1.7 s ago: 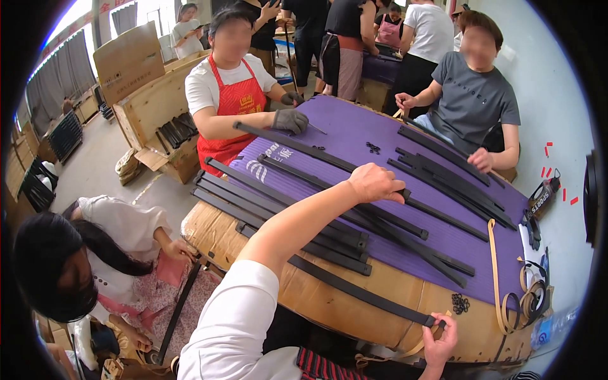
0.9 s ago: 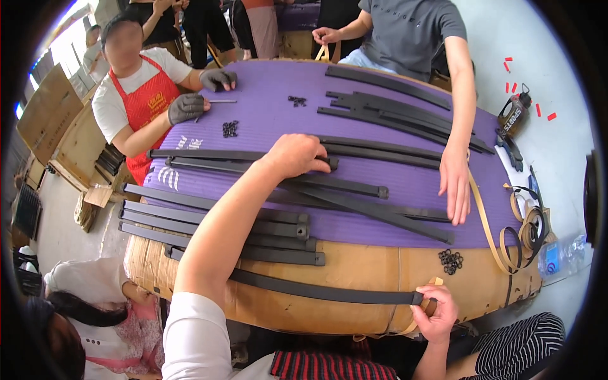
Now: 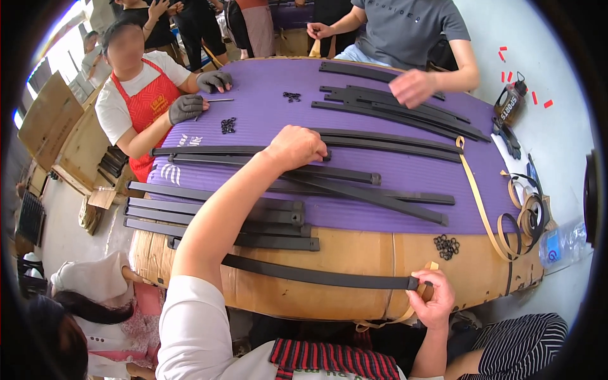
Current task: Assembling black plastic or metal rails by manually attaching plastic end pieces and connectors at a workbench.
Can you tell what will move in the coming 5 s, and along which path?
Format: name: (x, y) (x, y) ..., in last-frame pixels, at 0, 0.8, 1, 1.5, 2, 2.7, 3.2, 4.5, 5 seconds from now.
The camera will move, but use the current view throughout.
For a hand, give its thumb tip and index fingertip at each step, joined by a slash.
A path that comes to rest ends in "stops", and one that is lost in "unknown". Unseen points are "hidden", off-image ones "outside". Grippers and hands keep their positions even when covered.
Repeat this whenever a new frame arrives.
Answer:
black rail with end caps: (290, 274) (292, 251) (291, 247) (295, 248) (296, 250) (298, 254) stops
black rail with end caps: (239, 150) (229, 151) (229, 151) (229, 151) (229, 151) (229, 151) (229, 151) (255, 150) (273, 150)
left hand: (320, 160)/(321, 156) (338, 164)/(339, 157) (335, 183)/(335, 176) (331, 208)/(331, 205) (330, 209)/(329, 205) (327, 211)/(328, 207) (327, 211)/(326, 207) (372, 179)/(375, 166) (377, 185)/(384, 169)
right hand: (411, 288)/(422, 277) (409, 276)/(418, 264) stops

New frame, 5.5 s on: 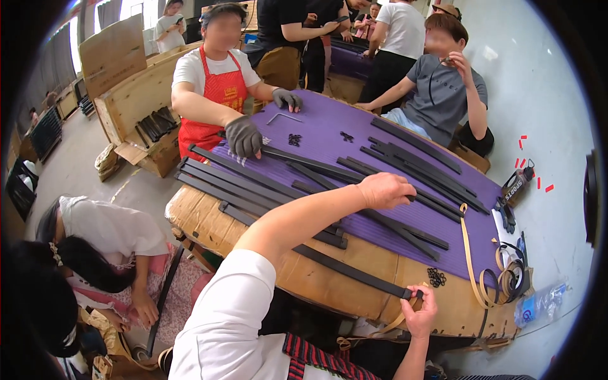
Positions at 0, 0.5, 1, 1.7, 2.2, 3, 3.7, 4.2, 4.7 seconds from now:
black rail with end caps: (317, 257) (312, 266) (317, 259) (315, 254) (314, 251) (313, 248) (322, 245) (319, 201) (313, 245)
black rail with end caps: (328, 168) (307, 154) (300, 156) stops
black tape strip with tan backing: (403, 316) (401, 320) (400, 319) (393, 328) (389, 341) (398, 316) (396, 331) (399, 330) (385, 338)
left hand: (406, 204)/(411, 194) (372, 176)/(376, 168) (350, 199)/(353, 189) (355, 278)/(361, 268) (360, 282)/(366, 272) (364, 283)/(370, 272) (369, 268)/(369, 256) (260, 115)/(265, 134) (255, 193)/(260, 200)
right hand: (404, 299)/(414, 289) (400, 304)/(410, 294) (403, 300)/(413, 290) (414, 300)/(423, 293) (409, 302)/(410, 292) (407, 303)/(414, 287) (416, 309)/(428, 297) (414, 309)/(429, 295) (393, 293)/(405, 283)

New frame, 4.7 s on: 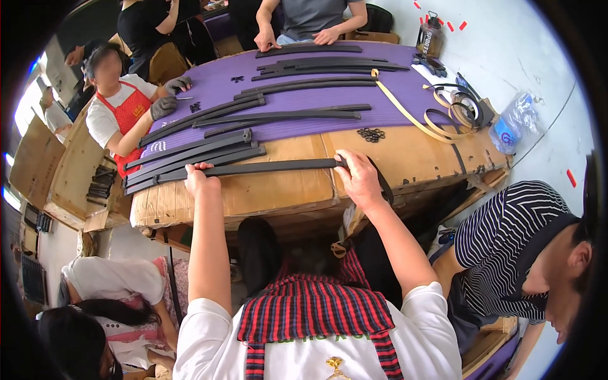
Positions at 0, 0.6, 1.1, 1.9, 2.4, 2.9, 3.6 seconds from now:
black tape strip with tan backing: (359, 213) (359, 197) (381, 192) (377, 189) (378, 192) (380, 190) (385, 194)
left hand: (187, 163)/(193, 165) (310, 164)/(308, 152) (326, 167)/(323, 156) (319, 166)/(317, 156) (322, 168)/(320, 156) (324, 169)/(322, 156) (334, 171)/(333, 157)
right hand: (338, 168)/(340, 152) (356, 156)/(360, 141) (376, 142)/(380, 126) (365, 149)/(366, 137) (371, 154)/(372, 141) (368, 156)/(368, 143) (376, 156)/(376, 141)

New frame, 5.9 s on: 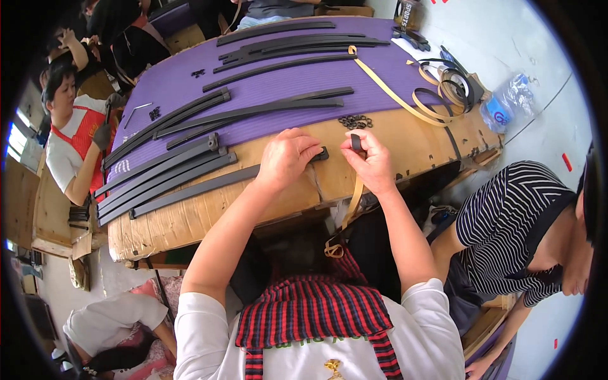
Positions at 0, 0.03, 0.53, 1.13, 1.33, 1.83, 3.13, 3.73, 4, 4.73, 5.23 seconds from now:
black tape strip with tan backing: (357, 193) (358, 193) (356, 194) (356, 195) (357, 195) (356, 195) (356, 195) (360, 193) (348, 210) (334, 233) (319, 237)
left hand: (318, 151)/(316, 143) (319, 151)/(316, 144) (322, 152)/(320, 147) (322, 151)/(320, 148) (312, 142)/(312, 137) (323, 153)/(319, 148) (313, 149)/(311, 142) (324, 148)/(322, 139) (337, 166)/(337, 146) (334, 225)/(335, 185) (308, 230)/(311, 199)
right hand: (345, 151)/(348, 135) (345, 151)/(348, 136) (343, 150)/(347, 135) (343, 151)/(346, 137) (343, 151)/(345, 136) (343, 150)/(345, 137) (342, 150)/(344, 136) (346, 149)/(348, 134) (338, 185)/(337, 155) (336, 237)/(339, 179) (329, 227)/(321, 203)

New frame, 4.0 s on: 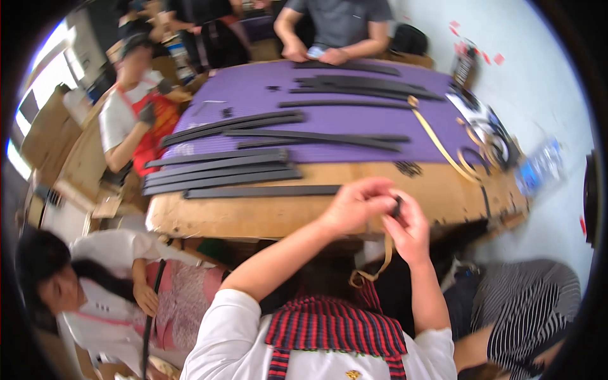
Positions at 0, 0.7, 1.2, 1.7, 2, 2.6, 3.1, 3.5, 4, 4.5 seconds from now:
black tape strip with tan backing: (389, 242) (377, 256) (362, 259) (368, 256) (366, 260) (375, 249) (377, 228) stops
left hand: (387, 202)/(390, 185) (380, 248)/(387, 216) (354, 251)/(364, 224) (352, 251)/(365, 225) (356, 259)/(367, 229) (367, 224)/(362, 215) (375, 203)/(369, 200) (375, 181)/(367, 179) stops
right hand: (385, 218)/(389, 193) (378, 260)/(390, 213) (372, 252)/(368, 231) (368, 264)/(364, 259) (378, 250)/(372, 239) (379, 246)/(373, 252) (380, 221)/(373, 228) (378, 198)/(372, 206) stops

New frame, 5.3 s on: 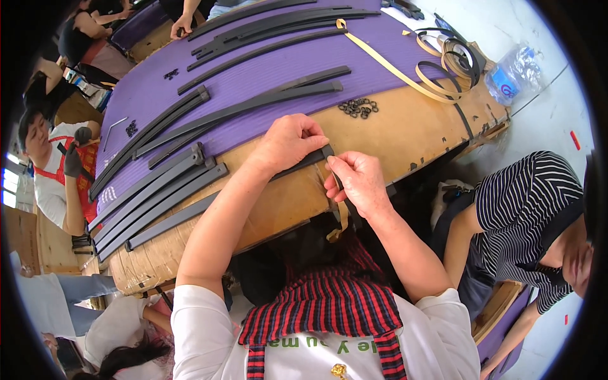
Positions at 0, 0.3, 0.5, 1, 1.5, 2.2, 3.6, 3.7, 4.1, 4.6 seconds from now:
black rail with end caps: (219, 198) (224, 195) (222, 194) (216, 197) (204, 219) (206, 233) (194, 274) (209, 268) (231, 233) (235, 229)
black tape strip with tan backing: (340, 197) (341, 201) (342, 205) (343, 203) (359, 233) (363, 249) (342, 232) (356, 233) (398, 235) (398, 235)
left hand: (325, 141)/(317, 139) (325, 145)/(318, 144) (322, 147)/(317, 144) (314, 160)/(318, 138) (339, 170)/(321, 136) (336, 180)/(332, 157) (371, 242)/(360, 204) (373, 243)/(362, 211) (347, 215)/(341, 197) (347, 212)/(330, 201)
right hand: (329, 158)/(327, 170) (330, 158)/(327, 169) (330, 156)/(326, 167) (331, 155)/(325, 165) (340, 171)/(336, 180) (347, 194)/(338, 200) (340, 189)/(335, 192) (367, 183)/(362, 183) (403, 213)/(437, 151) (357, 228)/(380, 204)

